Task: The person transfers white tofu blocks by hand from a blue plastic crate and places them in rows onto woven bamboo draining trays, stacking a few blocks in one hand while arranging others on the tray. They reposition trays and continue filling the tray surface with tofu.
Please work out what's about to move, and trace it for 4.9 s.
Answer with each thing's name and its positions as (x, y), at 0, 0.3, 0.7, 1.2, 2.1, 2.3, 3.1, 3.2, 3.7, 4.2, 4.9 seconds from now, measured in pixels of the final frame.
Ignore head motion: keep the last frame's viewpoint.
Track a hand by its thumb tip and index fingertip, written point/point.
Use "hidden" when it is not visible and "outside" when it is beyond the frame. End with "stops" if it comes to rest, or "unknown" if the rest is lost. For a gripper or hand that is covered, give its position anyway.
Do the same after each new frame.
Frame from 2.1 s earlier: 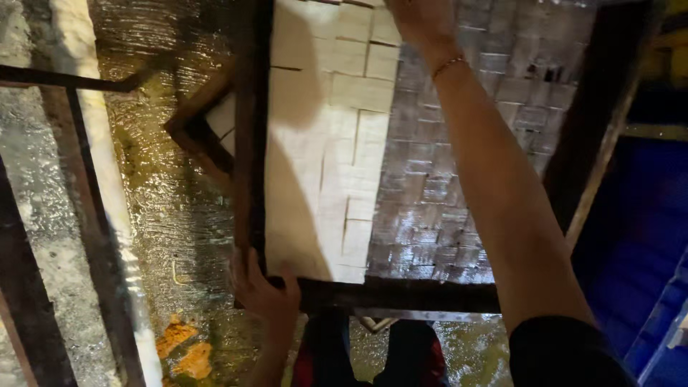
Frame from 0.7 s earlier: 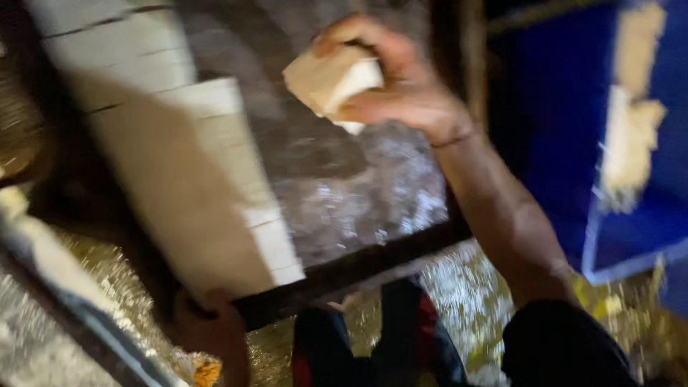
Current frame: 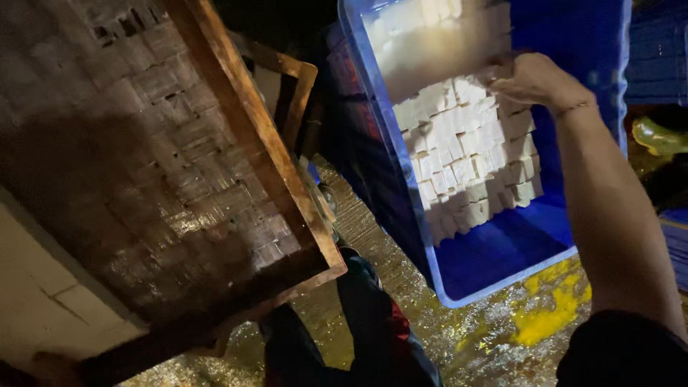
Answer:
stack of white tofu blocks: hidden hidden hidden (5, 155) (11, 225) (57, 260) (79, 300) (79, 302) (71, 317) (237, 234) (411, 106)
stack of white tofu blocks: hidden hidden hidden hidden hidden hidden (97, 246) (122, 244) (145, 261) (438, 82) hidden
right hand: (487, 83)/(497, 79) (477, 60)/(479, 39) (49, 166)/(41, 143) outside (33, 256)/outside (41, 239)/(12, 218) (100, 261)/(79, 230) (119, 261)/(105, 234) (159, 276)/(141, 264) (436, 84)/(430, 59) (421, 124)/(407, 70)

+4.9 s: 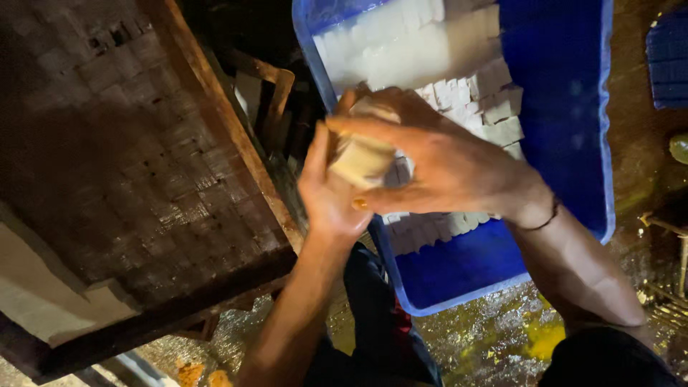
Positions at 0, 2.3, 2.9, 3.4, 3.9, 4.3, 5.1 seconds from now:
stack of white tofu blocks: hidden outside outside outside (3, 220) outside (5, 286)
stack of white tofu blocks: hidden hidden hidden hidden hidden (28, 166) (64, 233)
left hand: (315, 129)/(356, 97) (43, 269)/outside (41, 266)/outside (36, 266)/outside outside outside outside
right hand: (369, 181)/(350, 112) outside outside outside outside (19, 183)/(28, 161) (74, 252)/(40, 218)

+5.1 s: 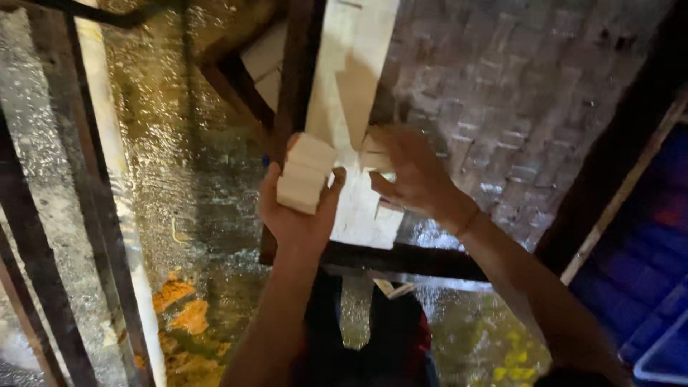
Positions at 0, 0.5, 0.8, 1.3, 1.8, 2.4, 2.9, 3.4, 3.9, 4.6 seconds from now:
stack of white tofu blocks: (305, 173) (395, 197) (566, 231) outside outside hidden hidden hidden hidden hidden
stack of white tofu blocks: (377, 156) outside outside hidden hidden hidden hidden hidden hidden hidden
stack of white tofu blocks: hidden hidden hidden hidden hidden hidden hidden hidden outside (362, 96)
left hand: (270, 169)/(296, 139) (371, 190)/(398, 168) (546, 222)/(575, 216) outside outside (596, 234)/(595, 207) (304, 171)/(265, 144) (315, 173)/(285, 151) (315, 173)/(288, 153) (326, 80)/(342, 57)
right hand: (369, 177)/(366, 127) outside outside outside outside outside outside unknown

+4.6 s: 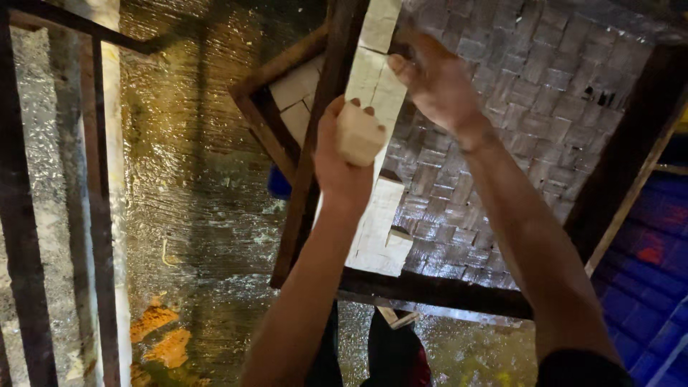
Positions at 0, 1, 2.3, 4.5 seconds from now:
stack of white tofu blocks: (360, 134) (320, 196) (640, 287) hidden
stack of white tofu blocks: hidden (376, 139) (632, 216) hidden
left hand: (325, 118)/(342, 96) (286, 183)/(308, 168) (636, 266)/(647, 253) (337, 199)/(303, 169)
right hand: (390, 73)/(398, 41) (366, 152)/(370, 109) (621, 214)/(625, 201) (409, 13)/outside

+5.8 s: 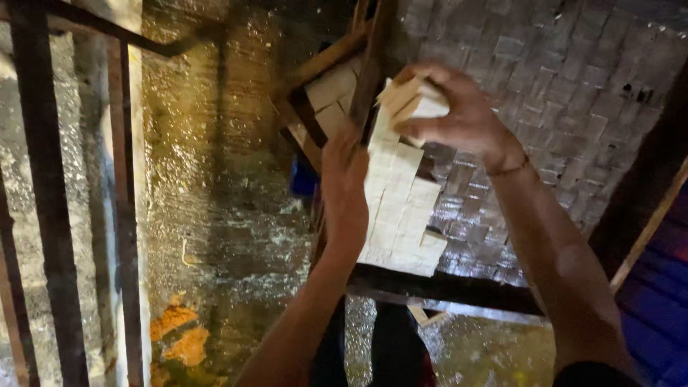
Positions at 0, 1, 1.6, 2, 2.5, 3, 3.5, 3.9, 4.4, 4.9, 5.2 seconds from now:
stack of white tofu blocks: (414, 105) (320, 206) (304, 213) (278, 227) (454, 249) outside outside outside hidden hidden hidden
stack of white tofu blocks: hidden (388, 137) (374, 184) (349, 208) outside outside hidden hidden hidden hidden hidden
stack of white tofu blocks: hidden hidden hidden hidden hidden hidden hidden hidden (413, 166) (402, 160) (398, 182)
left hand: (372, 166)/(347, 134) (282, 198)/(300, 172) (269, 203)/(284, 182) (245, 228)/(265, 193) (439, 240)/(458, 218) outside outside outside (457, 275)/(442, 248) (345, 224)/(320, 209) (345, 226)/(322, 211)
right hand: (395, 131)/(390, 89) (374, 165)/(372, 122) (363, 203)/(368, 155) (351, 231)/(342, 198) outside (678, 217)/(681, 207) outside outside (571, 212)/(579, 195) (391, 151)/(399, 131) (387, 180)/(393, 151)

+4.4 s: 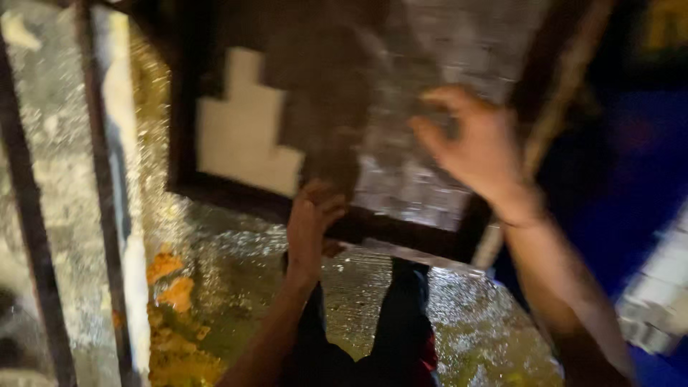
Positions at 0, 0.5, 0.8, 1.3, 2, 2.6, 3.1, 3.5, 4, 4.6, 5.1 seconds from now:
stack of white tofu blocks: (243, 71) (255, 75) (252, 99) (261, 136) (223, 170) (211, 175) (187, 184) (261, 179) (529, 193) outside outside
stack of white tofu blocks: hidden hidden hidden (296, 102) (294, 108) (282, 140) (275, 170) (388, 199) (657, 133) (682, 133) (682, 133)
left hand: (307, 201)/(317, 181) (217, 152)/(189, 133) (219, 154)/(194, 137) (219, 154)/(194, 139) (217, 162)/(228, 139) (201, 169)/(213, 147) (168, 180)/(184, 159) (237, 168)/(253, 143) (494, 173)/(519, 152) (678, 174)/outside (617, 223)/(620, 199)
right hand: (426, 122)/(435, 99) (264, 74)/(267, 48) (263, 106)/(262, 72) (264, 150)/(271, 111) (286, 106)/(285, 80) (268, 164)/(268, 125) (274, 199)/(271, 167) (386, 229)/(389, 163) (659, 114)/(676, 106) (656, 234)/outside (638, 125)/outside

